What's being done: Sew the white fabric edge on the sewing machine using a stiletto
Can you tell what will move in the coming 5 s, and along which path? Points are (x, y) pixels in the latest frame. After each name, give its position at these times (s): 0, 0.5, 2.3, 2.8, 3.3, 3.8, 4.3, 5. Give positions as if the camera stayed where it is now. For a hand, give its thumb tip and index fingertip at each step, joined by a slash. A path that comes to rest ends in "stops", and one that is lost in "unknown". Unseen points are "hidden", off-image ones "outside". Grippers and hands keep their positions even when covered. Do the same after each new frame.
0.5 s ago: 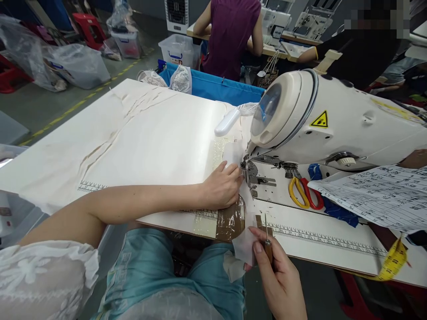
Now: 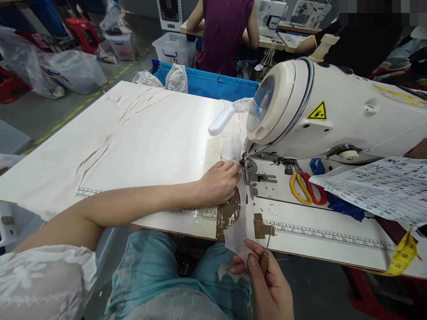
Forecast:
white fabric piece: (244, 203) (243, 202) (231, 194) (246, 187) (238, 175) (236, 174) (239, 175) (247, 206)
wooden-handled stiletto awl: (266, 257) (268, 257) hidden (262, 199) (252, 191) (252, 190) (252, 190) (259, 235)
left hand: (235, 186)/(236, 178) (237, 183)/(239, 174) (236, 167)/(236, 170) (237, 169)/(236, 172) (239, 168)/(236, 170) (240, 167)/(237, 170) (241, 167)/(234, 167) (239, 175)/(240, 177)

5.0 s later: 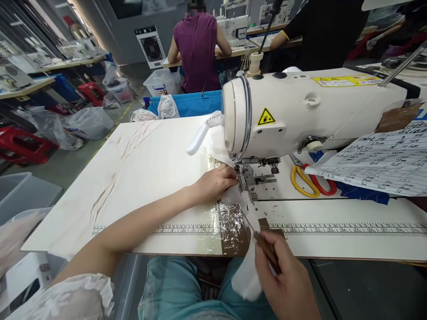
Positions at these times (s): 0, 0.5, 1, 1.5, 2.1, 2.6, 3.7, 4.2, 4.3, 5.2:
white fabric piece: (247, 213) (252, 223) (254, 224) (248, 227) (246, 226) (242, 226) (227, 216) (233, 204) (232, 201) (232, 199)
wooden-handled stiletto awl: (263, 243) (266, 250) (270, 258) (273, 265) (270, 241) (261, 223) (237, 212) (254, 202) (249, 196) (247, 194)
left hand: (233, 182)/(237, 184) (233, 191)/(239, 185) (229, 190)/(239, 183) (230, 188)/(238, 181) (229, 183)/(237, 182) (229, 182)/(236, 180) (236, 184)/(234, 181) (227, 173)/(230, 177) stops

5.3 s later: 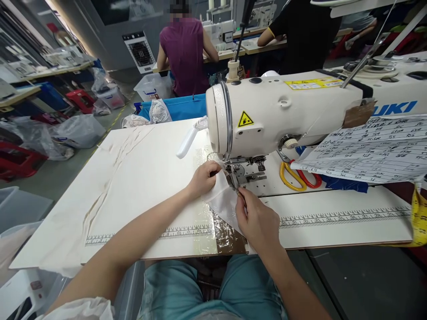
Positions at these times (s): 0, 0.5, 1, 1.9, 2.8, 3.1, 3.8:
white fabric piece: (225, 199) (224, 200) (225, 200) (224, 199) (224, 198) (224, 200) (236, 227)
left hand: (222, 173)/(223, 176) (222, 173)/(223, 177) (219, 176)/(224, 175) (224, 173)/(222, 176) (218, 174)/(224, 176) (221, 178)/(228, 181) (226, 195)/(232, 184)

